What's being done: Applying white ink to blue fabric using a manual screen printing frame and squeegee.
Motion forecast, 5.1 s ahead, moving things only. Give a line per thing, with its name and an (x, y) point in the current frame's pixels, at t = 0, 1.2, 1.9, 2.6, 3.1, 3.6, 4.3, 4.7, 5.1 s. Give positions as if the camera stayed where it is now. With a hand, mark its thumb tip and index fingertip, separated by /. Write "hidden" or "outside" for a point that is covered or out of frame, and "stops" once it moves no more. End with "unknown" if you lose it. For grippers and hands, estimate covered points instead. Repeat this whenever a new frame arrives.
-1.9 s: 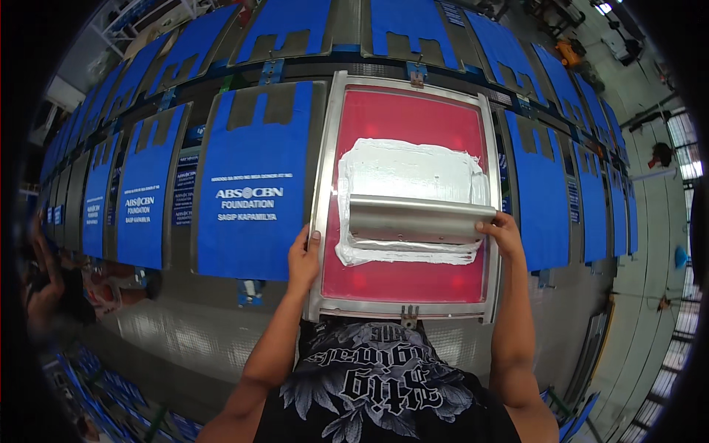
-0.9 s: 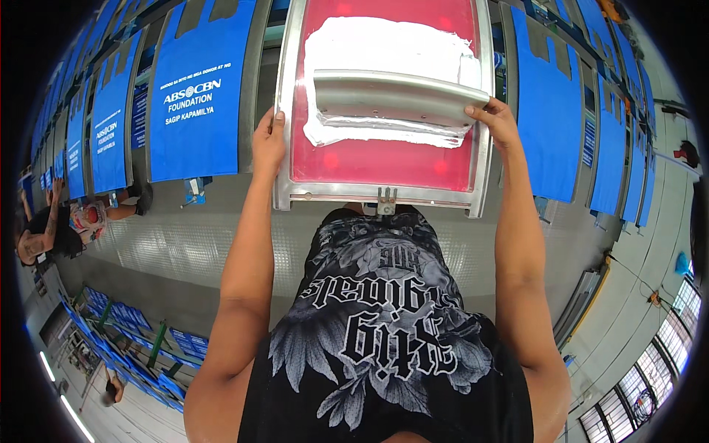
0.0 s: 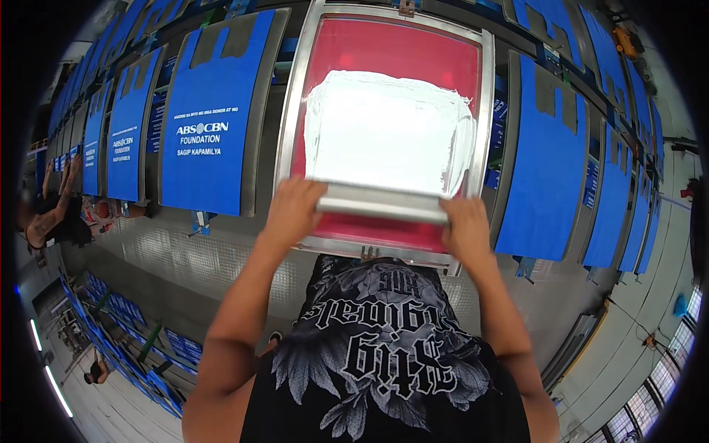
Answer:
aluminum screen printing frame with red mesh: (388, 133) (388, 133) (388, 133) (389, 128) (389, 131) (471, 151) (528, 179) (526, 174) (525, 172)
metal squeegee: (382, 204) (381, 211) (391, 74) (376, 213) (390, 159) (490, 185) (543, 207) (542, 194) (537, 197)
left hand: (314, 212)/(322, 189) (322, 212)/(326, 196) (356, 257)/(341, 259) (379, 264)/(374, 281) (314, 203)/(308, 206) (371, 201)/(363, 187) (471, 214)/(458, 201) (474, 200)/(461, 188) (467, 203)/(456, 191)
right hand: (454, 223)/(444, 204) (448, 229)/(438, 204) (463, 95)/(452, 77) (419, 230)/(408, 214) (454, 184)/(456, 169) (550, 216)/(550, 202) (580, 226)/(579, 216) (579, 215)/(578, 205) (576, 218)/(574, 208)

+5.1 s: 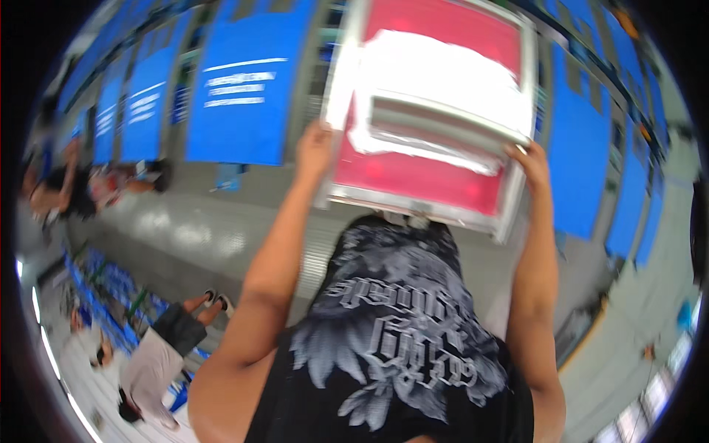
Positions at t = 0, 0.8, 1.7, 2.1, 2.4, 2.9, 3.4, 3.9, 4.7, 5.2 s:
aluminum screen printing frame with red mesh: (432, 103) (434, 99) (434, 99) (434, 99) (434, 99) (434, 99) (436, 104) (436, 93) (435, 103) (273, 82)
metal squeegee: (445, 126) (442, 85) (434, 164) (442, 91) (440, 106) (446, 36) (444, 37) (431, 170) (456, 123) (260, 106)
left hand: (330, 129)/(325, 122) (383, 93)/(391, 74) (373, 160)/(383, 143) (388, 94)/(383, 81) (383, 101)/(387, 86) (401, 145)/(384, 147) (431, 232)/(421, 250) (426, 222)/(414, 241) (330, 138)/(324, 126) (180, 140)/(184, 132)
right hand: (507, 149)/(507, 141) (494, 112)/(490, 100) (494, 188)/(485, 170) (508, 129)/(498, 112) (502, 134)/(493, 115) (513, 64)/(503, 48) (494, 57)/(478, 40) (477, 193)/(469, 170) (517, 149)/(522, 134) (303, 108)/(317, 96)

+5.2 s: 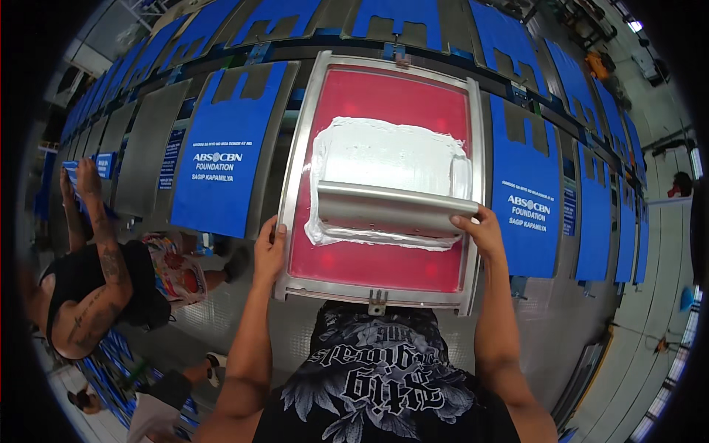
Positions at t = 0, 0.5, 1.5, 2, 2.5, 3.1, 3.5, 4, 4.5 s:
metal squeegee: (395, 208) (389, 200) (383, 233) (381, 170) (380, 191) (383, 161) (375, 225) (374, 248) (383, 122)
left hand: (283, 226)/(279, 216) (281, 219)/(276, 211) (319, 229)/(310, 199) (330, 180)/(336, 163) (330, 195)/(334, 180) (337, 161)/(340, 149) (320, 225)/(326, 214) (318, 246)/(324, 232) (338, 134)/(327, 114)
right hand: (454, 220)/(455, 208) (446, 209)/(451, 197) (445, 247)/(446, 232) (436, 188)/(430, 177) (442, 211)/(432, 191) (445, 179)/(436, 165) (439, 241)/(429, 223) (439, 258)/(426, 240) (449, 138)/(437, 125)

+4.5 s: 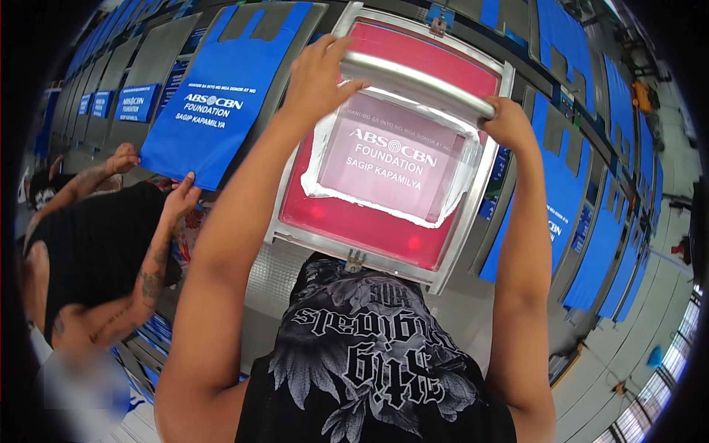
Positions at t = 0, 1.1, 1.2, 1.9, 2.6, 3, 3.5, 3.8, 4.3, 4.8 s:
aluminum screen printing frame with red mesh: (394, 147) (397, 136) (398, 135) (400, 149) (568, 267) (580, 256) (583, 247) (582, 252) stops
metal squeegee: (415, 85) (367, 214) (371, 209) (402, 170) (571, 294) (582, 276) (585, 261) (585, 263) (583, 264) (585, 289)
left hand: (360, 89)/(351, 65) (359, 265)/(353, 279) (358, 263)/(352, 276) (266, 163)/(266, 157) (532, 272)/(525, 259) (551, 271)/(544, 259) (556, 270)/(546, 258) (561, 268)/(548, 258) (552, 268)/(544, 257) (574, 291)/(578, 279)
right hand: (486, 124)/(476, 104) (421, 238)/(421, 221) (423, 233)/(426, 216) (456, 196)/(462, 184) (585, 319)/(588, 310) (598, 296)/(599, 287) (604, 276)/(604, 266) (602, 276)/(601, 267) (602, 278)/(601, 269) (596, 298)/(599, 289)

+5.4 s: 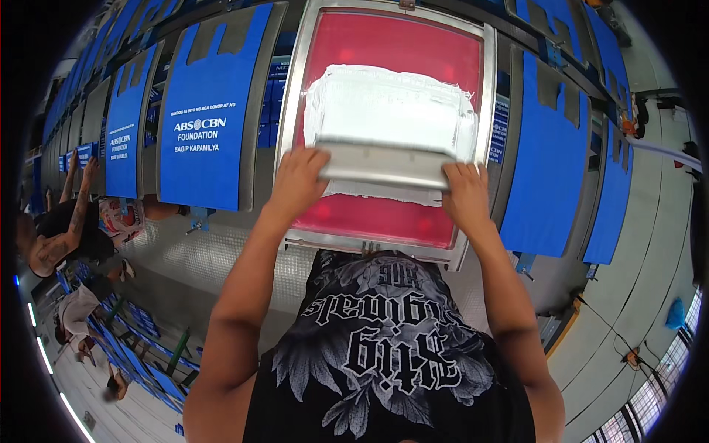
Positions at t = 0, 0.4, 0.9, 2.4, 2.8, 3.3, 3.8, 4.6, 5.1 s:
metal squeegee: (384, 165) (393, 135) (386, 157) (389, 59) (368, 197) (372, 183) (381, 209) (377, 213) (383, 189)
left hand: (318, 180)/(327, 158) (332, 138)/(337, 120) (324, 162)/(328, 146) (374, 265)/(370, 274) (377, 264)/(377, 272) (370, 254)/(367, 262) (333, 198)/(320, 185) (317, 218)/(322, 201) (314, 185)/(323, 171)
right hand: (455, 191)/(447, 171) (461, 156)/(453, 136) (454, 177)/(445, 159) (444, 73)/(429, 54) (426, 219)/(413, 201) (431, 200)/(432, 185) (449, 220)/(443, 203) (445, 234)/(436, 215) (460, 210)/(448, 187)

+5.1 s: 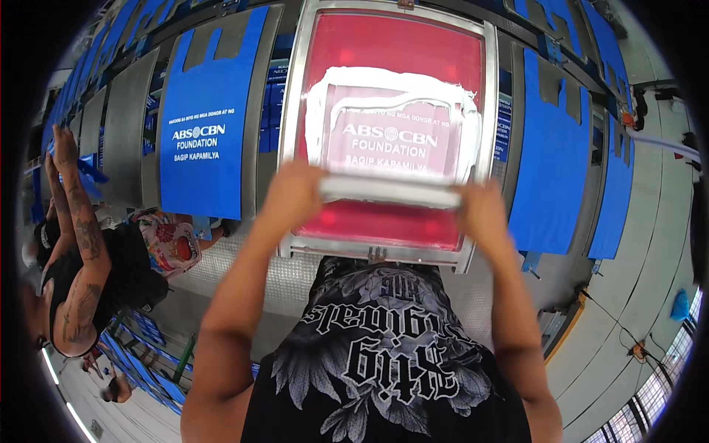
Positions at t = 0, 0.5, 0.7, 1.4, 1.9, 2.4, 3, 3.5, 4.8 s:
aluminum screen printing frame with red mesh: (391, 131) (391, 131) (391, 131) (391, 131) (389, 139) (390, 128) (397, 137) (542, 176) (560, 187)
metal squeegee: (389, 192) (395, 134) (389, 204) (403, 63) (401, 73) (383, 209) (405, 166) (547, 204) (554, 224)
left hand: (319, 189)/(327, 175) (332, 137)/(328, 121) (321, 205)/(333, 194) (367, 261)/(351, 264) (391, 274)/(386, 290) (381, 257)/(372, 275) (270, 174)/(266, 167) (471, 200)/(461, 184) (525, 224)/(530, 207)
right hand: (467, 211)/(454, 188) (472, 154)/(461, 134) (460, 220)/(448, 200) (474, 89)/(465, 68) (467, 98)/(445, 77) (440, 223)/(436, 203) (474, 180)/(472, 165) (584, 227)/(584, 214) (580, 236)/(577, 225)

